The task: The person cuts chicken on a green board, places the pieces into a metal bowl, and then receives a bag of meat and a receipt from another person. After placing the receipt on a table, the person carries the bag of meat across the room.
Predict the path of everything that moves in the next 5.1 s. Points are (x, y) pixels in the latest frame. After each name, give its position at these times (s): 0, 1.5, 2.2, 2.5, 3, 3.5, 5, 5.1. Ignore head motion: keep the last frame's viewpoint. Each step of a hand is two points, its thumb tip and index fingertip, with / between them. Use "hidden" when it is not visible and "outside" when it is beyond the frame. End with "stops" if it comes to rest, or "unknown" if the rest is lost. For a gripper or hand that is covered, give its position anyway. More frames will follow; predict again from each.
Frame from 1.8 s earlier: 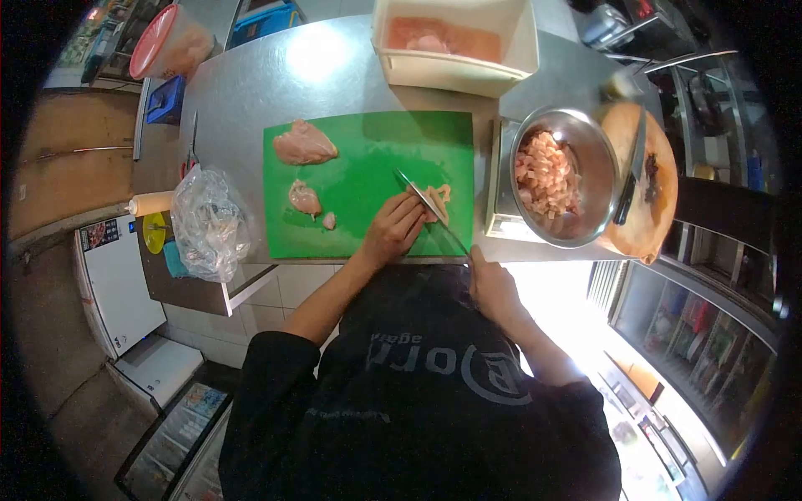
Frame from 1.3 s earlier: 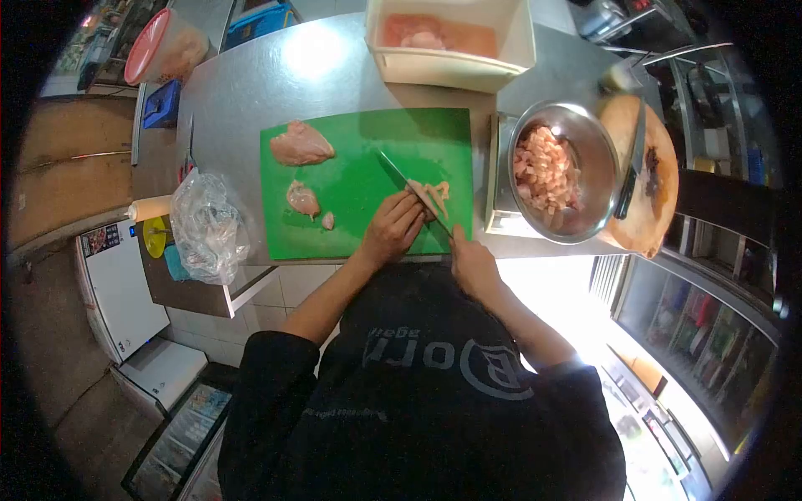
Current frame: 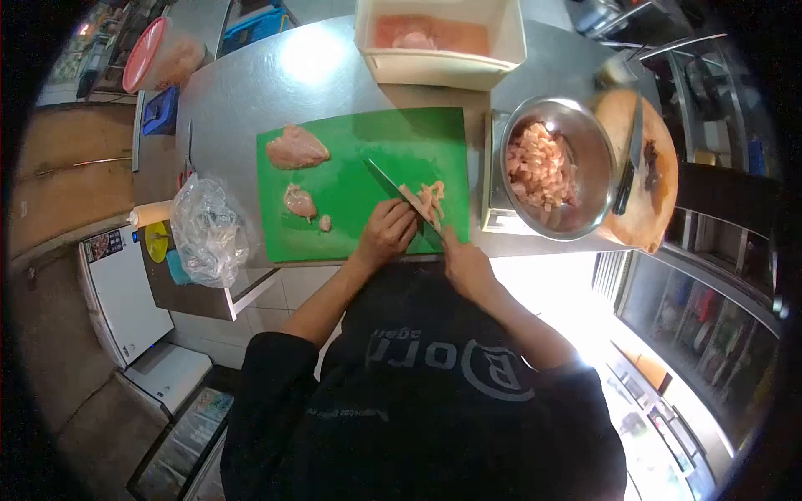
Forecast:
long kitchen knife: (411, 204) (460, 205) (459, 209) (448, 223) (440, 235) (432, 238) (403, 227) (409, 231)
left hand: (414, 219)/(413, 208) (401, 206)/(406, 195) (407, 227)/(417, 208) (412, 227)/(409, 214) (414, 221)/(401, 213) (408, 225)/(405, 217) (395, 231)/(390, 226) (393, 231)/(386, 223)
right hand: (451, 253)/(450, 232) (477, 256)/(481, 228) (478, 260)/(482, 245) (475, 270)/(478, 260) (472, 277)/(477, 267) (471, 280)/(472, 264) (443, 261)/(445, 247) (451, 261)/(454, 251)

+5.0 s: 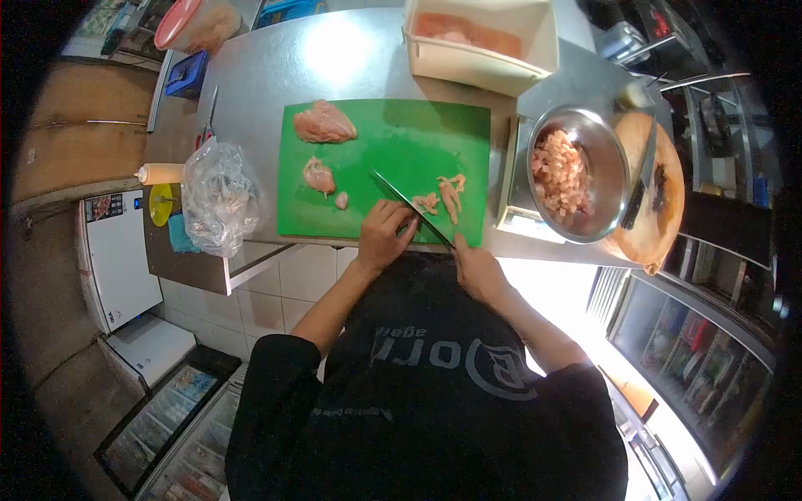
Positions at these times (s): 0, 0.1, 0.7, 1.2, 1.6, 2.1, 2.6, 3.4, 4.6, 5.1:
long kitchen knife: (420, 215) (427, 219) (415, 218) (424, 231) (411, 224) (438, 232) (433, 234) (435, 240) (432, 240) (424, 236)
bunch of sliced raw chicken pieces: (440, 200) (440, 200) (440, 201) (438, 202) (438, 201) (447, 201) (455, 202) (456, 207) (459, 207) (444, 198)
left hand: (413, 217)/(409, 210) (411, 217)/(406, 207) (407, 220)/(404, 212) (402, 222)/(397, 214) (403, 223)/(399, 214) (412, 186)/(413, 168) (467, 183)/(464, 176) (474, 194)/(476, 191) (454, 201)/(459, 189) (466, 171)/(460, 168)
right hand: (455, 253)/(458, 240) (465, 254)/(468, 244) (454, 251)/(458, 243) (464, 263)/(467, 251) (448, 253)/(448, 238) (467, 263)/(472, 253) (459, 263)/(465, 255) (456, 263)/(463, 255) stops

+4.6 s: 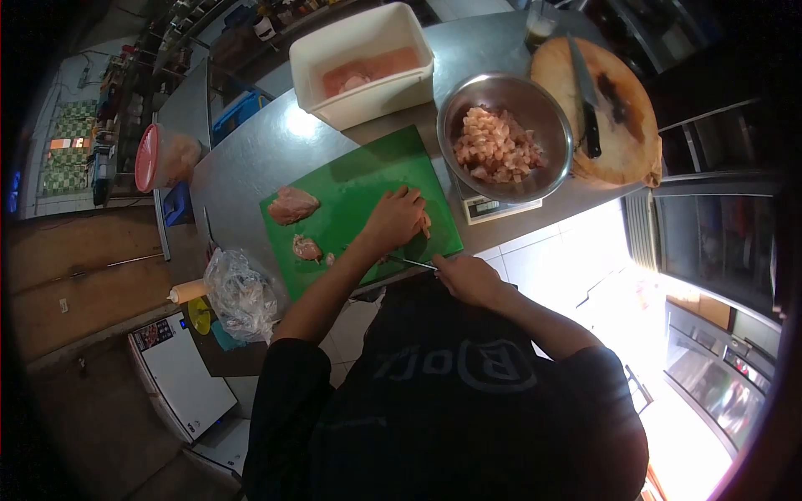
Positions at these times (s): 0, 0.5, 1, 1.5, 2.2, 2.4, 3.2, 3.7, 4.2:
long kitchen knife: (412, 262) (402, 261) (401, 237) (415, 211) (393, 218) (406, 215) (413, 227) (389, 231) (400, 235)
bunch of sliced raw chicken pieces: (422, 223) (400, 222) (390, 227) (396, 212) (403, 206) (401, 206) (398, 209) stops
left hand: (418, 220)/(417, 208) (408, 191)/(405, 190) (349, 185)/(348, 187) (375, 241)/(367, 226) (388, 226)/(383, 219) (383, 229)/(377, 221) (380, 234)/(372, 228) (378, 237)/(373, 232) (373, 241)/(362, 236)
right hand: (438, 273)/(444, 262) (436, 273)/(439, 263) (441, 256)/(443, 246) (453, 238)/(457, 229) (440, 249)/(435, 234) (451, 246)/(448, 233) (455, 254)/(455, 240) (429, 253)/(429, 243) (446, 256)/(448, 247)

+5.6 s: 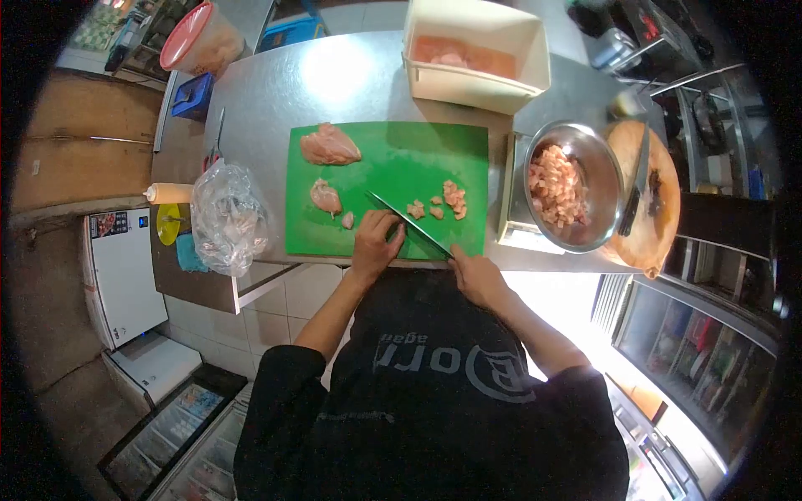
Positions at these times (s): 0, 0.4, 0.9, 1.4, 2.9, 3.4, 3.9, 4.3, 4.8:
long kitchen knife: (417, 228) (462, 216) (466, 218) (461, 222) (417, 206) (435, 201) (444, 203) stops
medium raw chicken piece: (326, 197) (326, 197) (326, 197) (326, 197) hidden hidden hidden (306, 180) (321, 165)
left hand: (400, 223)/(397, 217) (425, 212)/(423, 200) (446, 227)/(438, 189) (453, 216)/(445, 184) (399, 211)/(380, 195) (382, 174)/(368, 160) (359, 205)/(362, 185) (308, 177)/(304, 165) (321, 164)/(308, 152)
right hand: (452, 261)/(456, 252) (492, 262)/(494, 254) (486, 260)/(488, 255) (483, 260)/(481, 247) (428, 244)/(432, 228) (442, 247)/(448, 228) (452, 248)/(460, 234) (459, 248)/(467, 235) (463, 246)/(467, 231)

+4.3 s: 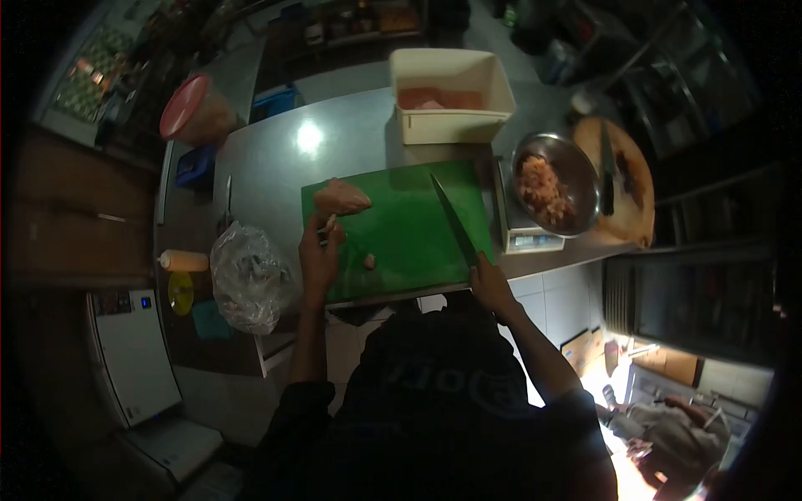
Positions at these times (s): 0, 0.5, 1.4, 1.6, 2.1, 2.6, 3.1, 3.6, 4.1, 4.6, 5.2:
long kitchen knife: (457, 229) (454, 231) (444, 229) (443, 228) (451, 224) (443, 222) (440, 221) (444, 222) (450, 220) stops
left hand: (334, 221)/(328, 212) (340, 212)/(326, 203) (411, 227)/(409, 223) (426, 229)/(421, 226) (425, 243)/(426, 231) (447, 236)/(440, 222) (437, 241)/(428, 229) (428, 233)/(422, 231) (423, 227)/(418, 217) (441, 250)/(430, 244) (445, 252)/(435, 246)

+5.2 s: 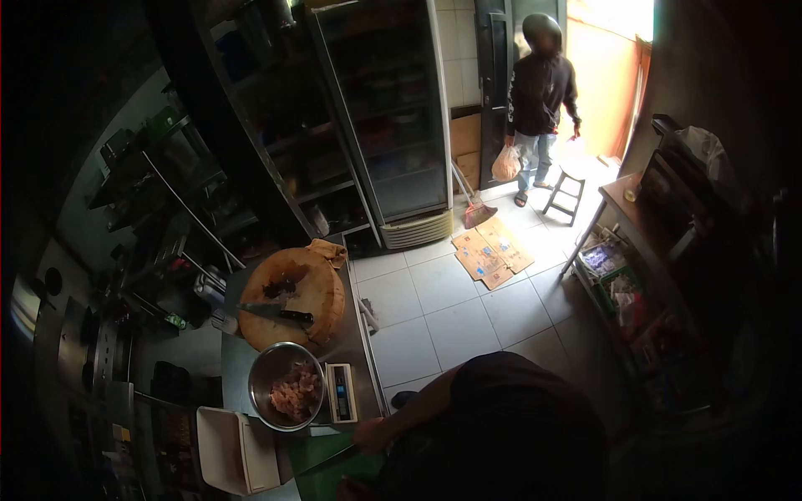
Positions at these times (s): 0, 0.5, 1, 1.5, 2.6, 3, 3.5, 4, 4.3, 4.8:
long kitchen knife: (332, 461) (332, 459) (332, 460) (331, 462) (355, 457) (356, 463) (371, 450) (353, 430) (353, 432) (332, 468)
left hand: (352, 476)/(350, 480) (352, 478)/(352, 481) (353, 477)/(348, 480) (347, 475)/(345, 478) (341, 487)/(336, 488) (343, 482)/(339, 483) (343, 482)/(337, 483) (353, 455)/(343, 455) (353, 465)/(351, 468) (364, 479)/(362, 481)
right hand: (367, 448)/(361, 441) (366, 448)/(361, 440) (367, 448)/(360, 441) (367, 450)/(360, 442) (376, 440)/(376, 433) (377, 444)/(374, 438) (389, 428)/(393, 422) (382, 416)/(384, 413) (386, 420)/(383, 416) (358, 453)/(336, 449)

